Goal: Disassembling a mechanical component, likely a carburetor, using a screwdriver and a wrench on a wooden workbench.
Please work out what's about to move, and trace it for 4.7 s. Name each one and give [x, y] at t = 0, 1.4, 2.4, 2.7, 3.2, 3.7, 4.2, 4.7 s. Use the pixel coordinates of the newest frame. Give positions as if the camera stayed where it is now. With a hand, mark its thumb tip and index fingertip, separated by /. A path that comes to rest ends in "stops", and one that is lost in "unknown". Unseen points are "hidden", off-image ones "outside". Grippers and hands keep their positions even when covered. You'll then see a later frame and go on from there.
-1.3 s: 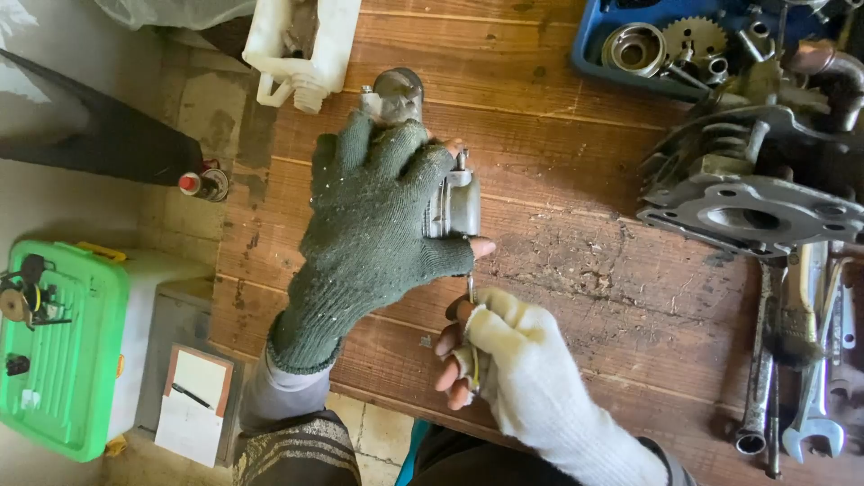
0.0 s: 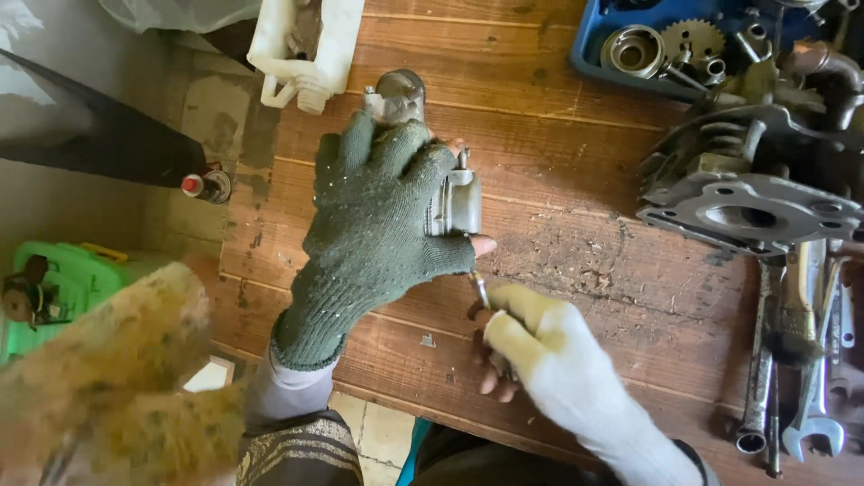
small combination wrench: [497, 324] [461, 326] [463, 326] [481, 338] [469, 331] [466, 332] [454, 334] [513, 300]
right hand: [494, 323]/[478, 344] [460, 298]/[453, 308] [458, 279]/[452, 299] [469, 311]/[470, 330] [459, 310]/[455, 325] [455, 310]/[457, 323] [447, 305]/[445, 317] [488, 306]/[486, 301]

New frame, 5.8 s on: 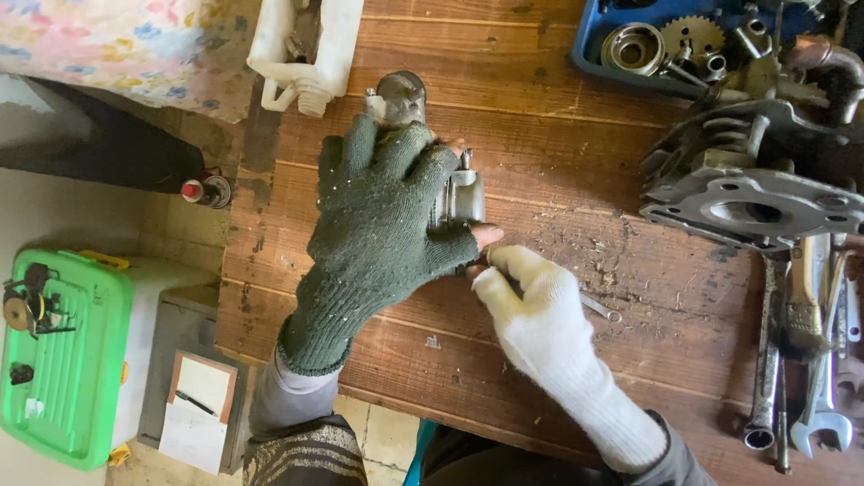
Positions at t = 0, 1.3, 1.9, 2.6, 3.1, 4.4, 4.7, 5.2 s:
small combination wrench: [574, 293] [574, 293] [574, 293] [574, 293] [574, 293] [572, 294] [576, 293] [547, 304]
right hand: [483, 271]/[471, 271] [474, 273]/[470, 273] [477, 272]/[477, 268] [484, 280]/[487, 282] [485, 276]/[495, 286] [568, 314]/[574, 283] [590, 283]/[585, 286] [538, 312]/[545, 293]

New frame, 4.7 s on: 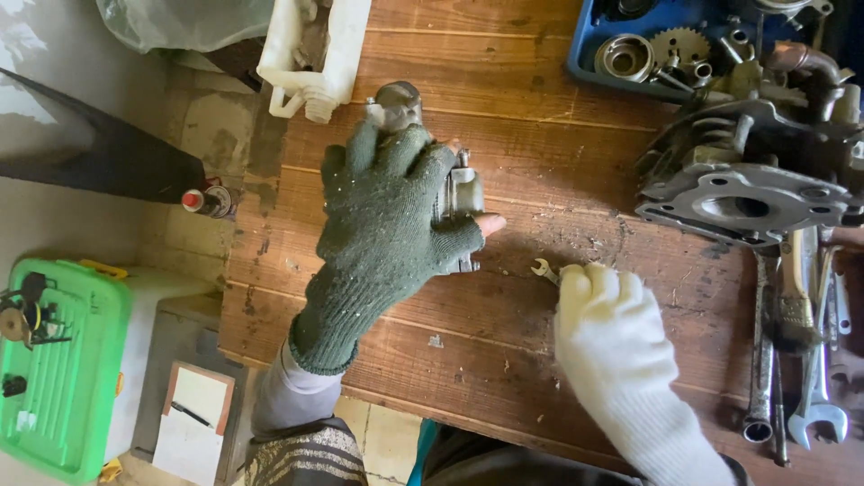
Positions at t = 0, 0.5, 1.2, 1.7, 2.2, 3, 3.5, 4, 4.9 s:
gray metal carburetor: [425, 180] [418, 178] [412, 179] [397, 184] stops
small combination wrench: [575, 289] [547, 298] [545, 311] [566, 275] [498, 240] [468, 227] [479, 309] [523, 275] [454, 235]
left hand: [498, 225]/[449, 166] [494, 220]/[440, 170] [496, 216]/[432, 172] [492, 210]/[419, 175] [476, 197]/[411, 173] [453, 203]/[415, 168] [446, 184]/[414, 169] [442, 189]/[414, 182] [456, 221]/[419, 165]
right hand: [588, 279]/[584, 284] [538, 307]/[545, 290] [527, 349]/[523, 294] [559, 272]/[552, 267] [512, 233]/[506, 228] [479, 216]/[516, 248] [486, 316]/[491, 313] [535, 277]/[536, 294] [461, 229]/[489, 252]

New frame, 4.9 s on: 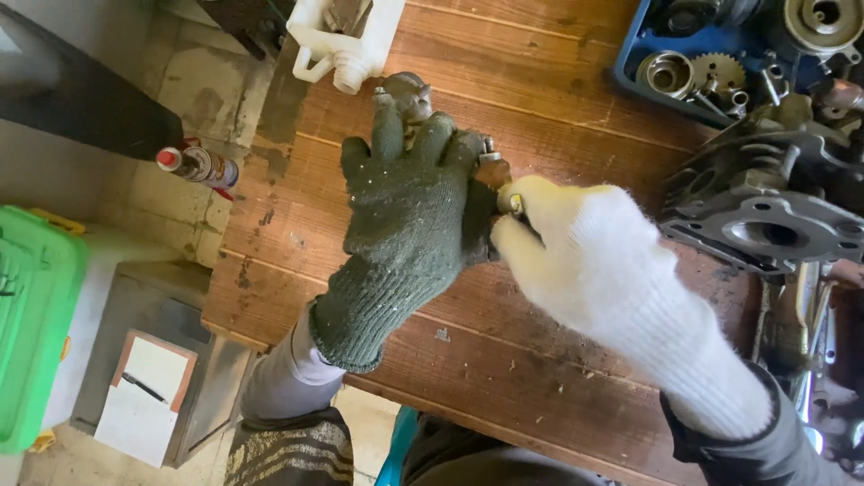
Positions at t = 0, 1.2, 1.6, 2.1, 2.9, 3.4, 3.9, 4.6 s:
small combination wrench: [508, 227] [558, 270] [526, 237] [532, 281] [565, 268] [557, 263] stops
left hand: [499, 213]/[472, 149] [504, 169]/[472, 149] [481, 196]/[471, 162] [503, 171]/[468, 151] [497, 172]/[471, 161] [491, 179]/[469, 161] [507, 170]/[475, 150] [510, 170]/[475, 152]
right hand: [510, 222]/[535, 249] [557, 267]/[553, 269] [520, 239]/[510, 232] [521, 276]/[521, 256] [548, 281]/[564, 277] [513, 249]/[505, 254] [514, 261]/[501, 250] [510, 251]/[499, 246]

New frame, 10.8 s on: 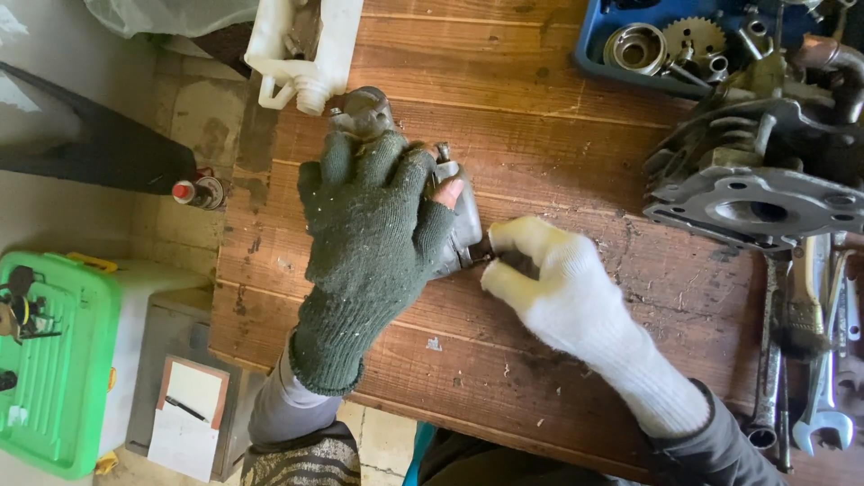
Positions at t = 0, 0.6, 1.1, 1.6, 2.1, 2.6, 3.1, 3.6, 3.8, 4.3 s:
gray metal carburetor: [402, 182] [404, 182] [402, 185] [399, 188] [400, 188] [401, 187] [412, 188] [463, 204] [466, 200] [453, 205]
small dark bolt: [482, 259] [481, 259] [485, 261] [487, 262] [489, 261] [500, 254] [616, 207] [545, 122] [520, 93] [468, 30]
left hand: [460, 185]/[429, 164] [459, 184]/[430, 167] [459, 188]/[432, 166] [449, 186]/[426, 170] [454, 183]/[426, 175] [453, 184]/[428, 166] [461, 212]/[439, 178] [486, 243]/[495, 210] [486, 239]/[497, 208] [487, 240]/[472, 219]
right hand: [488, 270]/[480, 256] [484, 255]/[478, 266] [501, 271]/[477, 252] [499, 273]/[485, 259] [502, 273]/[492, 256] [512, 265]/[505, 248] [663, 216]/[662, 196] outside outside [505, 13]/[474, 16]

